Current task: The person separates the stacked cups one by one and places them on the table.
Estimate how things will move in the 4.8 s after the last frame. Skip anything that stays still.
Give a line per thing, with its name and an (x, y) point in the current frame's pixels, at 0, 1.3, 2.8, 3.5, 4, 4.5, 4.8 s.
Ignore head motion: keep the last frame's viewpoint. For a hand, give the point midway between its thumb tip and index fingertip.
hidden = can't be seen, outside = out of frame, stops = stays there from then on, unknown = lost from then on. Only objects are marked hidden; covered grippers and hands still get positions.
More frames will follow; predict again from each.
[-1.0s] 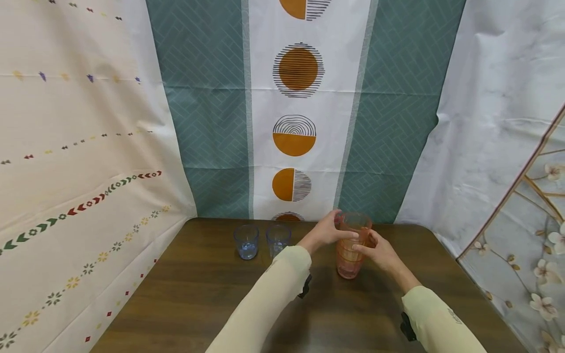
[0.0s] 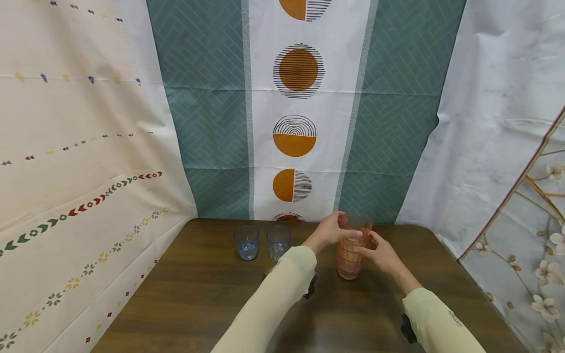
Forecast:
pink translucent cup: (356, 230) (331, 203) (267, 197) (245, 215) (236, 231) (236, 246) (239, 253)
left hand: (351, 224) (325, 191) (259, 187) (235, 206) (226, 223) (228, 238) (230, 246)

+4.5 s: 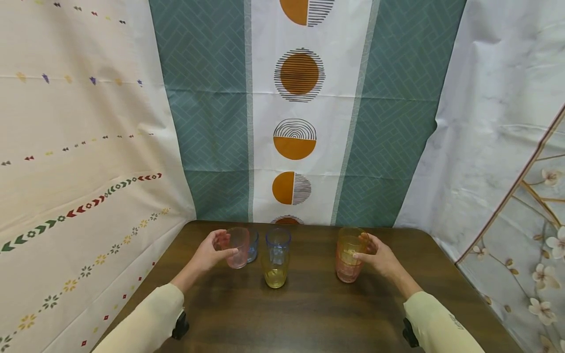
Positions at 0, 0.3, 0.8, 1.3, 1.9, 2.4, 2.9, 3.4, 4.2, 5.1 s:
pink translucent cup: (236, 248) (239, 255) (240, 263) stops
left hand: (228, 241) (230, 249) (232, 257) (233, 260) (233, 261) (232, 254) (236, 238) (257, 223) (301, 219) (337, 233)

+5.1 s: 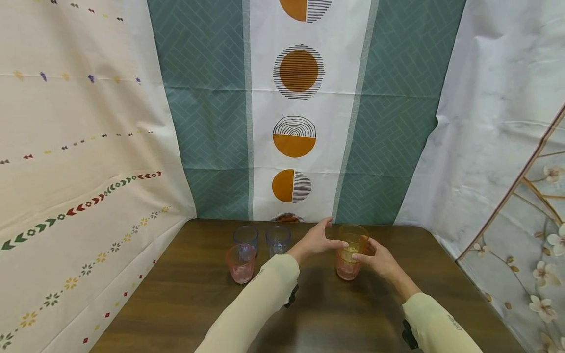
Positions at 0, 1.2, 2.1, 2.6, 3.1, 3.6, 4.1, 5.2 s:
yellow translucent cup: (352, 244) (352, 244) (353, 243) (352, 232) (332, 216) (310, 211) (292, 217) (272, 247)
left hand: (337, 230) (348, 236) (348, 235) (344, 222) (325, 204) (304, 200) (284, 207) (263, 239)

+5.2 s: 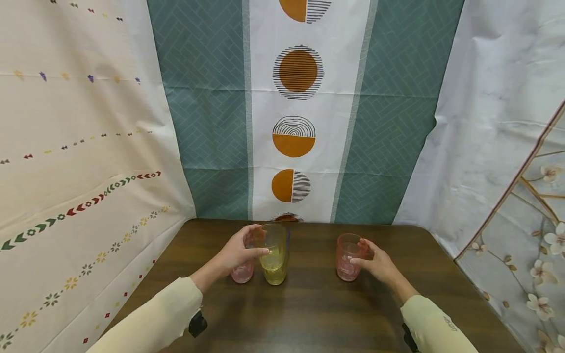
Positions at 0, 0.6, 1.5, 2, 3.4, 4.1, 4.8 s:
yellow translucent cup: (272, 246) (269, 265) (269, 293) stops
left hand: (262, 239) (261, 257) (261, 283) (263, 287) (309, 233) (350, 225) (346, 238)

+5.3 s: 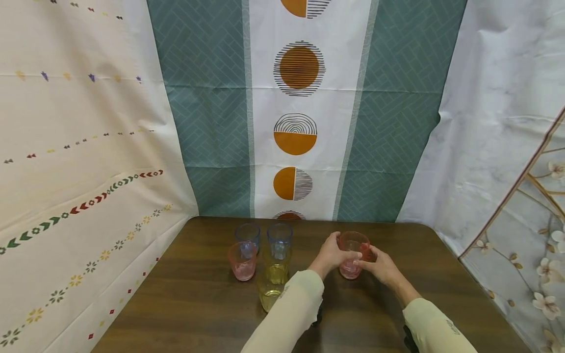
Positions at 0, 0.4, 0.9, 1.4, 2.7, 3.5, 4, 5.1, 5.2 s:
pink translucent cup: (353, 251) (354, 250) (354, 249) (354, 243) (332, 210) (284, 207) (255, 221) (232, 261) (232, 265)
left hand: (348, 244) (350, 245) (350, 243) (349, 234) (326, 198) (275, 196) (245, 211) (222, 255) (222, 258)

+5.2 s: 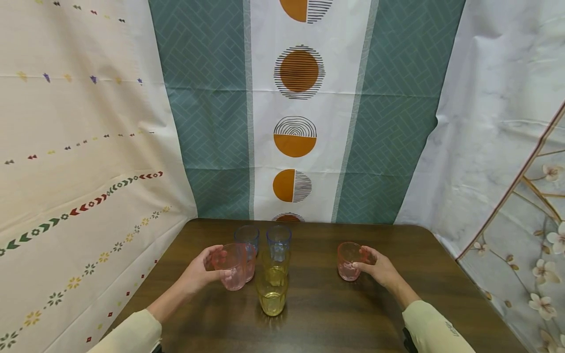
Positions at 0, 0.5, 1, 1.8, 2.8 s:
pink translucent cup: (232, 267) (234, 280) (235, 291) stops
pink translucent cup: (350, 262) (350, 262) (350, 262) (345, 256) (320, 257)
left hand: (222, 259) (225, 274) (227, 284) stops
right hand: (356, 256) (355, 256) (355, 256) (348, 251) (323, 251)

